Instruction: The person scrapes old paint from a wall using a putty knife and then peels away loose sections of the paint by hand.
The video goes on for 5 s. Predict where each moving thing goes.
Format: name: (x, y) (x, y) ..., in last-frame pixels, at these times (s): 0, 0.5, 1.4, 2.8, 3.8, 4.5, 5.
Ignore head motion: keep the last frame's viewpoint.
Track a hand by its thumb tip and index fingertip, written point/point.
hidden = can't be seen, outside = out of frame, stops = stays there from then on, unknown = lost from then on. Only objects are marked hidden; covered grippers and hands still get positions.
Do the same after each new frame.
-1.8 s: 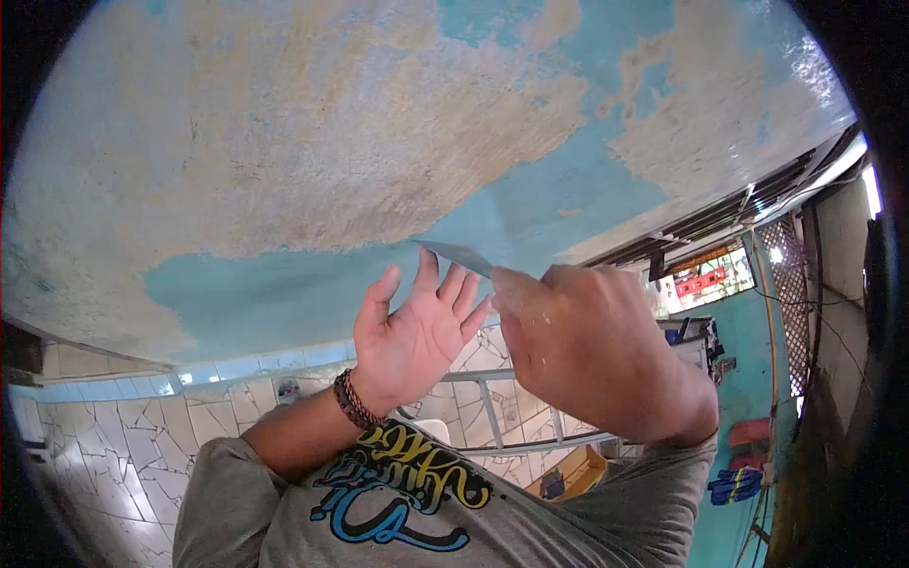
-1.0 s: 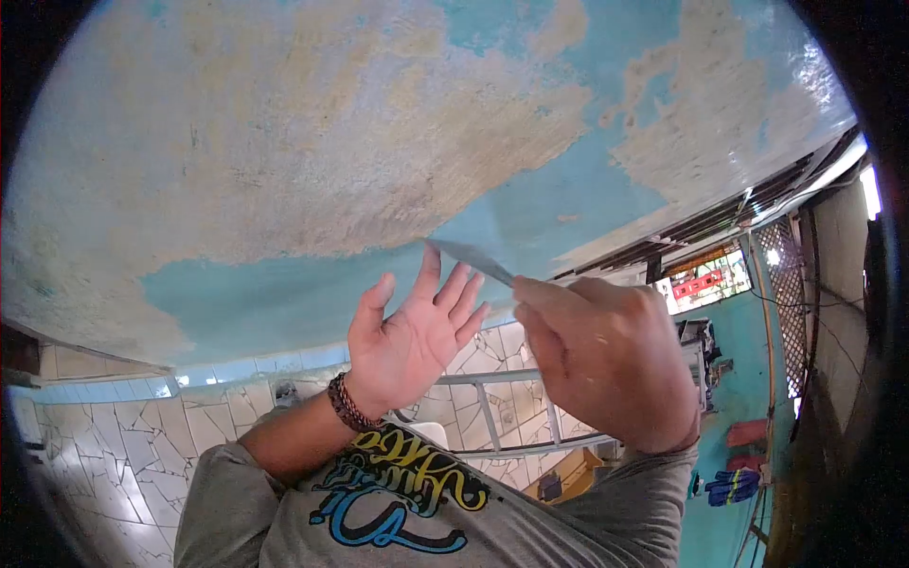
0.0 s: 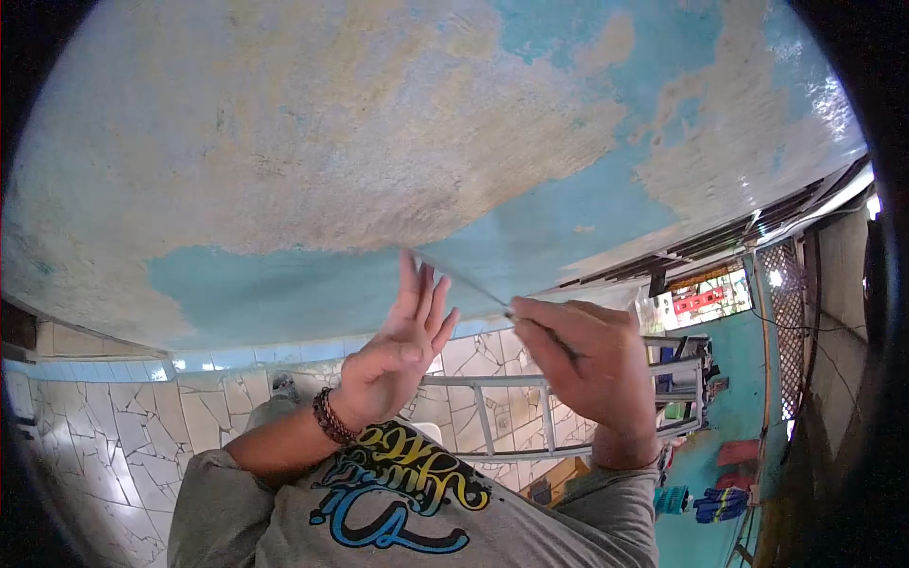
putty knife with wooden handle: (483, 293) (471, 289) (440, 304) (447, 299) (406, 304) (376, 310) (377, 309)
left hand: (411, 358)/(419, 245) (449, 383)/(414, 256) (467, 364)/(417, 272) (490, 355)/(422, 272) (441, 365)/(365, 280) (421, 375)/(342, 278) (417, 376)/(344, 276)
right hand: (531, 322)/(527, 298) (522, 319)/(519, 298) (473, 355)/(457, 320) (486, 337)/(467, 304) (440, 349)/(419, 316) (422, 353)/(403, 319) (420, 354)/(400, 320)

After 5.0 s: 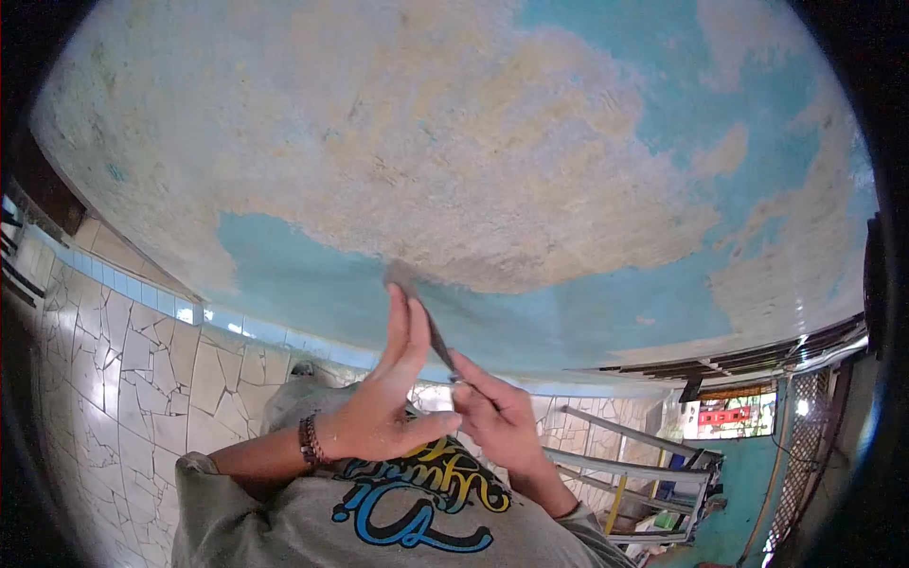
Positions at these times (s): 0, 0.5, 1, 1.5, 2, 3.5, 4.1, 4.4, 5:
putty knife with wooden handle: (436, 341) (440, 337) (428, 337) (421, 340) (412, 339) (409, 335) (402, 330) (406, 333) (399, 327)
right hand: (460, 396)/(452, 358) (457, 397)/(450, 358) (453, 398)/(448, 358) (446, 399)/(442, 362) (439, 395)/(435, 357) (435, 399)/(433, 359) (430, 392)/(428, 354) (437, 394)/(436, 358) (433, 387)/(429, 350)

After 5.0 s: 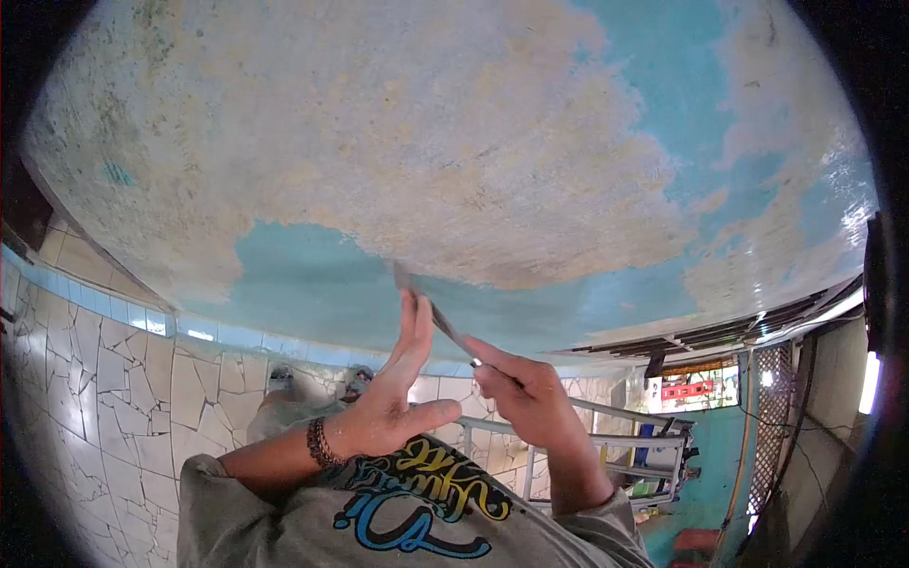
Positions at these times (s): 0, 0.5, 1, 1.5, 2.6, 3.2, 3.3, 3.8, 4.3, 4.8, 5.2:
putty knife with wooden handle: (445, 325) (438, 325) (447, 341) (433, 312) (403, 316) (373, 307) (356, 319) (373, 319) (384, 322) (386, 322) (364, 332)
right hand: (483, 375)/(472, 343) (475, 375)/(465, 343) (472, 395)/(465, 337) (485, 372)/(468, 338) (461, 434)/(480, 410) (429, 521)/(435, 462) (422, 544)/(431, 477) (455, 517)/(461, 457) (449, 481)/(465, 426) (426, 443)/(450, 422) (429, 495)/(446, 453)

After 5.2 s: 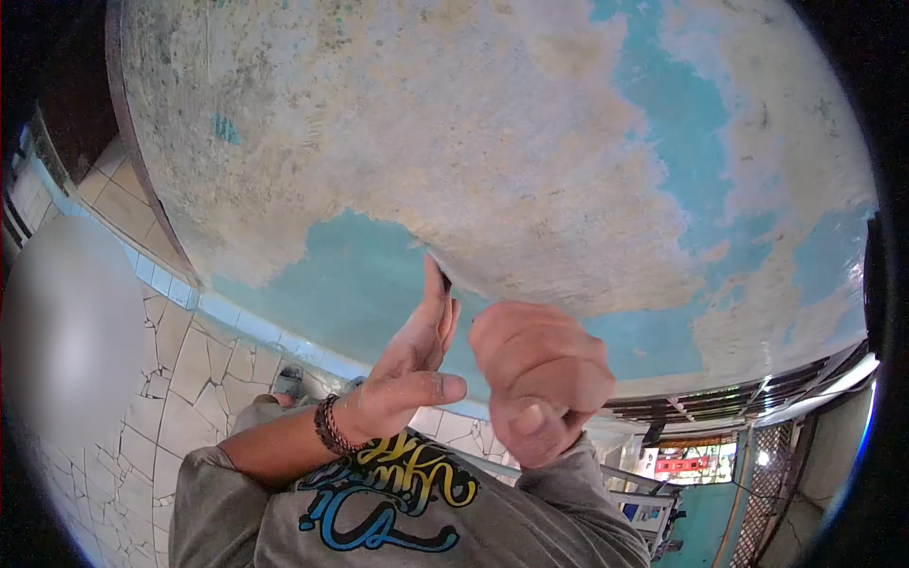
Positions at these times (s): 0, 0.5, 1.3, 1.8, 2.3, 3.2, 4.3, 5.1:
putty knife with wooden handle: (463, 295) (461, 303) (464, 306) (462, 306) (457, 303) (453, 307) (438, 302) (438, 305)
left hand: (463, 393)/(444, 254) (459, 393)/(445, 267) (451, 379)/(446, 271) (448, 370)/(448, 268) (439, 361)/(448, 263) (417, 359)/(438, 260) (403, 353)/(426, 262) (393, 350)/(430, 259)
right hand: (512, 407)/(517, 390) (512, 425)/(511, 394) (508, 407)/(511, 390) (504, 397)/(507, 377) (493, 415)/(496, 393) (493, 407)/(501, 397) (477, 400)/(481, 392) (488, 425)/(494, 401)

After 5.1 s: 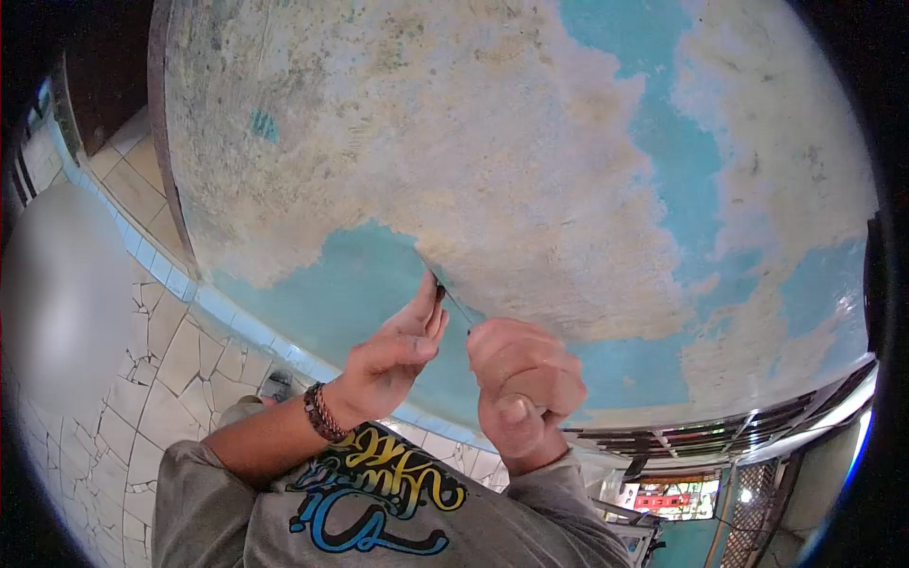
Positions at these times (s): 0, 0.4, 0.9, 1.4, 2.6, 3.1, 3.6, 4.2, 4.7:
putty knife with wooden handle: (460, 310) (464, 303) (456, 312) (451, 306) (430, 271) (445, 276) (449, 270) (431, 263) (404, 253)
left hand: (415, 348)/(447, 272) (419, 348)/(439, 262) (405, 340)/(428, 263) (391, 324)/(422, 261) (360, 228)/(447, 243) (346, 225)/(445, 251) (330, 237)/(436, 251) (338, 241)/(427, 261) (338, 255)/(415, 262)
right hand: (506, 412)/(507, 397) (498, 405)/(498, 391) (471, 395)/(477, 383) (472, 389)/(478, 379) (437, 390)/(454, 380) (457, 397)/(471, 385) (478, 392)/(479, 381) (460, 370)/(470, 359) (423, 313)/(435, 323)

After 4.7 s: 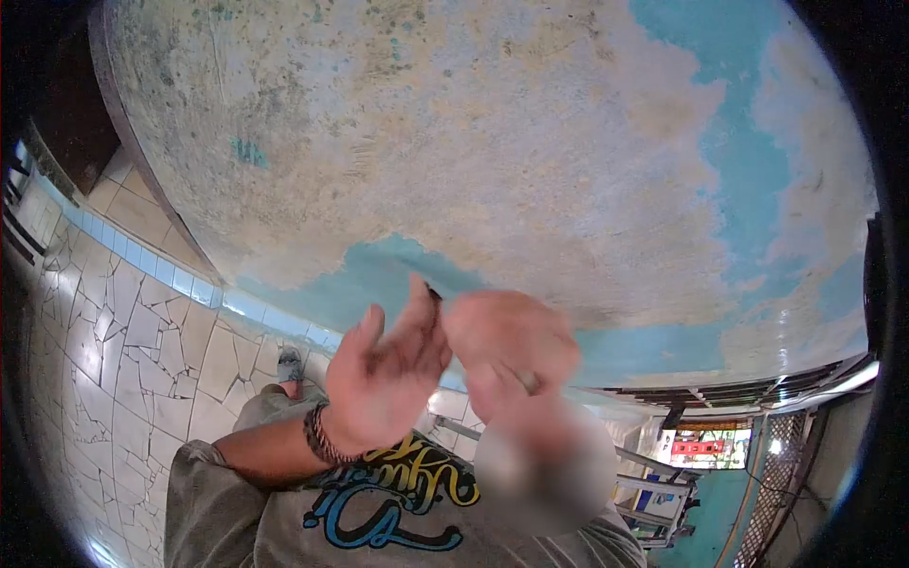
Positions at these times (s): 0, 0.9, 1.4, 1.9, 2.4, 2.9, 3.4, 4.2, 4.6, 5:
putty knife with wooden handle: (440, 300) (455, 301) (433, 292) (405, 292) (386, 289) (431, 298) (450, 309) (419, 305) (451, 308) (455, 303)
left hand: (367, 312)/(449, 284) (382, 362)/(444, 266) (421, 392)/(430, 256) (418, 374)/(413, 258) (409, 376)/(400, 257) (418, 394)/(415, 264) (454, 435)/(450, 264) (435, 410)/(437, 275) (441, 413)/(442, 270) (453, 404)/(438, 269)
right hand: (474, 391)/(485, 382) (503, 453)/(505, 435) (482, 480)/(480, 449) (433, 411)/(445, 403) (396, 407)/(415, 395) (436, 435)/(450, 409) (490, 498)/(489, 456) (449, 444)/(480, 420) (474, 441)/(490, 416) (475, 397)/(484, 394)

